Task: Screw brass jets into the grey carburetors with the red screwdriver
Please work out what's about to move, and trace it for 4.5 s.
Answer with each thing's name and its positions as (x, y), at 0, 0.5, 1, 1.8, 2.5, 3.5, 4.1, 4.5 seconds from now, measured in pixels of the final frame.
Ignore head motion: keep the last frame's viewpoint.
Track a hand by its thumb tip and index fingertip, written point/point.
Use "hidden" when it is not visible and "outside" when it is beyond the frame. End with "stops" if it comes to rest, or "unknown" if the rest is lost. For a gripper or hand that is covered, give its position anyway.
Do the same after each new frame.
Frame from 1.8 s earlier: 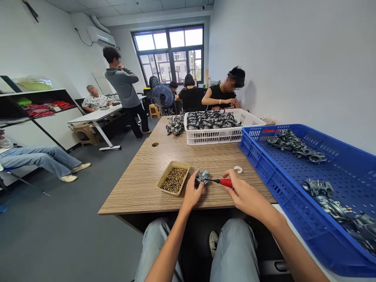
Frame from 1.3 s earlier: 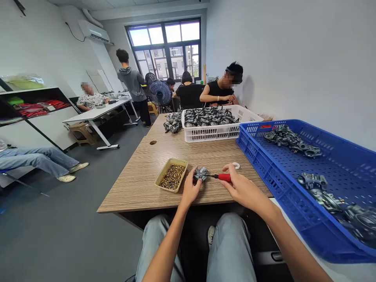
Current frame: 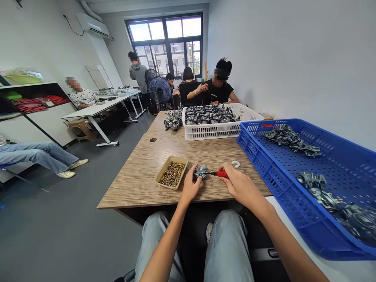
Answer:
red screwdriver: (219, 173) (220, 171) (219, 173) (219, 173) (220, 173) (224, 168) (227, 167) (229, 165)
left hand: (200, 177)/(198, 165) (200, 178)/(199, 165) (200, 178)/(198, 165) (200, 177)/(198, 165) (200, 177)/(198, 165) (205, 183)/(203, 172) unknown
right hand: (223, 176)/(219, 174) (223, 174)/(222, 172) (222, 175)/(222, 174) (222, 175)/(222, 176) (222, 176)/(223, 176) (227, 170)/(228, 169) (230, 169)/(230, 166) (232, 168)/(232, 166)

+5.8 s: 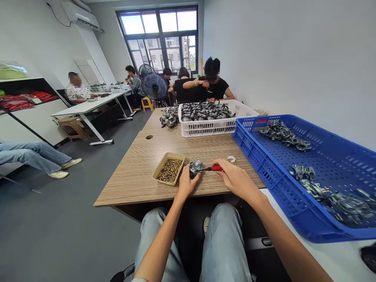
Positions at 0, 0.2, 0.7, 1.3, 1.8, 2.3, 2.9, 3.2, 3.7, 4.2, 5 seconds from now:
red screwdriver: (213, 168) (213, 168) (212, 170) (209, 171) (211, 170) (211, 170) (225, 167) outside outside outside outside
black wristwatch: (370, 256) (370, 256) (370, 256) (370, 256) (370, 256) (370, 256) (370, 256) (370, 256) (372, 253) outside outside
right hand: (220, 171)/(213, 167) (220, 171)/(213, 167) (221, 174)/(210, 170) (223, 176)/(208, 173) (210, 172)/(211, 171) (210, 171)/(212, 170) (223, 168)/(226, 167) outside outside outside outside

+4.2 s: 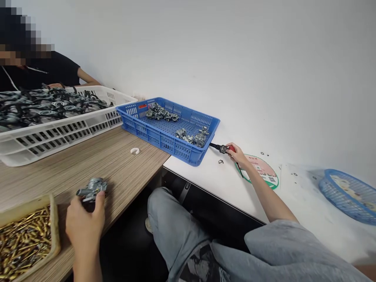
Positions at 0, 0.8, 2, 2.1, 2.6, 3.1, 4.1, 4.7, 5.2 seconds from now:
red screwdriver: (233, 151) (228, 153) (127, 163) (121, 165) (125, 171) (124, 173) (122, 176) stops
black wristwatch: (223, 149) (218, 150) (212, 156) stops
left hand: (105, 193)/(88, 196) (103, 194)/(88, 195) (107, 195)/(86, 191) (107, 195)/(79, 191) (109, 195)/(84, 187) stops
right hand: (226, 150)/(226, 148) (221, 152)/(220, 150) (122, 166)/(128, 164) (117, 169)/(121, 167) (133, 170)/(123, 172) (131, 173)/(121, 175) (127, 176)/(123, 178) (135, 172)/(122, 177) (136, 173)/(121, 179)

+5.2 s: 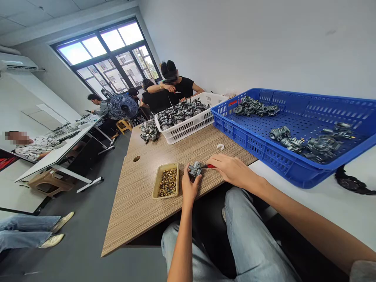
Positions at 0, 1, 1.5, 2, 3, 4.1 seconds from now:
red screwdriver: (209, 166) (208, 166) (208, 166) (210, 163) (216, 156) (217, 157)
right hand: (219, 166)/(208, 167) (219, 167)/(207, 167) (217, 167)/(208, 169) (210, 166)/(211, 164) (216, 155)/(218, 155) (215, 154)/(219, 157)

